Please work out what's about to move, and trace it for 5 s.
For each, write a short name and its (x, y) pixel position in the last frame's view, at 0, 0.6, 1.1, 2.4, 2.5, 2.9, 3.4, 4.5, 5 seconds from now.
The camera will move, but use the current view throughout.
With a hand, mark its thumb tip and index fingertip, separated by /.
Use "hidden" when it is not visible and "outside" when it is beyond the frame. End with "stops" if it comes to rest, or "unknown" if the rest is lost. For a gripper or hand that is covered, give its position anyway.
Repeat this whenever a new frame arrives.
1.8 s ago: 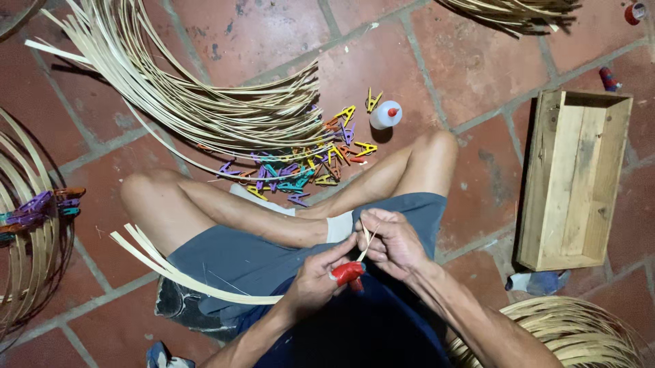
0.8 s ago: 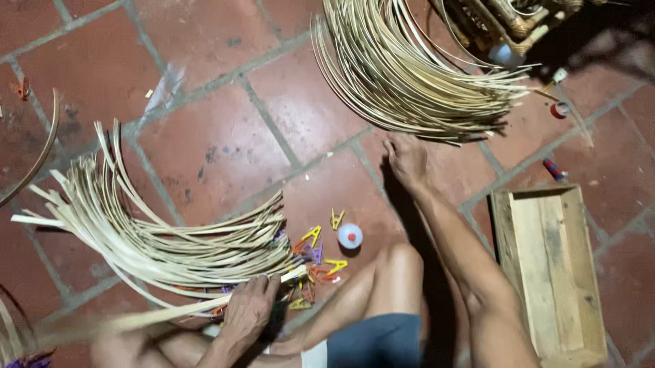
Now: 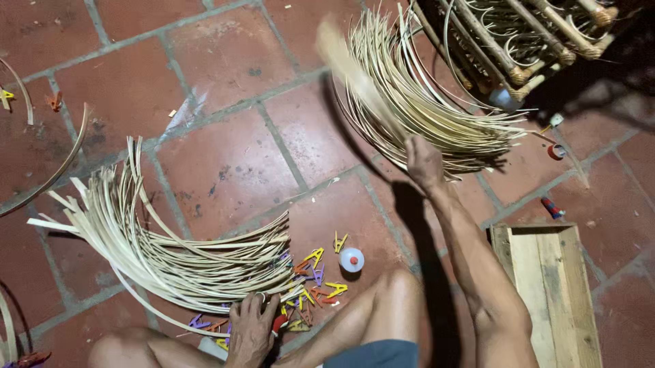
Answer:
bunch of curved bamboo strips: (370, 100) (542, 337) hidden outside outside outside outside outside (187, 321)
left hand: (276, 322)/(277, 292) (265, 347)/(265, 314) outside outside outside outside outside outside (291, 338)/(295, 319)
right hand: (407, 141)/(408, 143) outside outside outside outside outside outside (347, 357)/outside (384, 176)/(391, 167)

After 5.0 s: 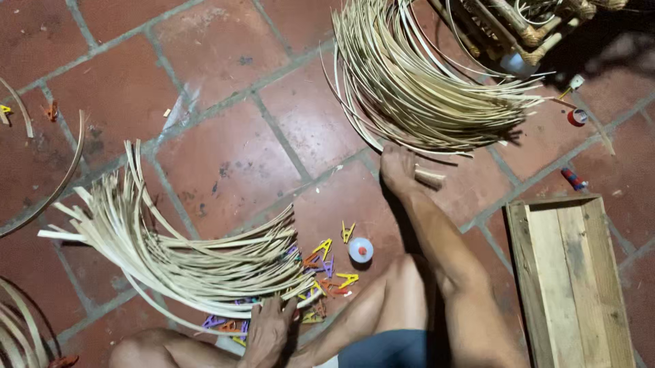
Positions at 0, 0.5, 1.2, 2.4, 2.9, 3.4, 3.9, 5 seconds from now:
bunch of curved bamboo strips: hidden hidden (430, 153) hidden outside outside outside (205, 264)
left hand: (290, 317)/(294, 300) (291, 304)/(293, 279) (291, 294)/(289, 276) (321, 352)/(327, 339) (295, 334)/(305, 338) (321, 356)/(334, 338) outside/(347, 367) (304, 283)/(309, 266)
right hand: (381, 158)/(387, 149) (385, 149)/(390, 147) (428, 310)/(415, 308) (300, 352)/(298, 334) (325, 282)/(307, 271) (324, 295)/(318, 311) (322, 315)/(326, 333) (399, 136)/(404, 126)

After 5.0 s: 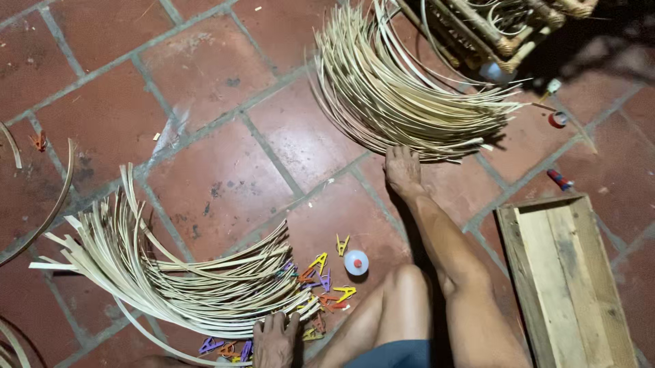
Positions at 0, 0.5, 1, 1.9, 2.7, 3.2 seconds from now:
bunch of curved bamboo strips: hidden (361, 126) (392, 190) outside outside outside
left hand: (290, 333)/(295, 311) (293, 350)/(295, 318) (277, 337)/(274, 319) outside outside outside
right hand: (385, 164)/(389, 154) (394, 157)/(395, 153) (425, 336)/(415, 332) outside (315, 362)/outside outside

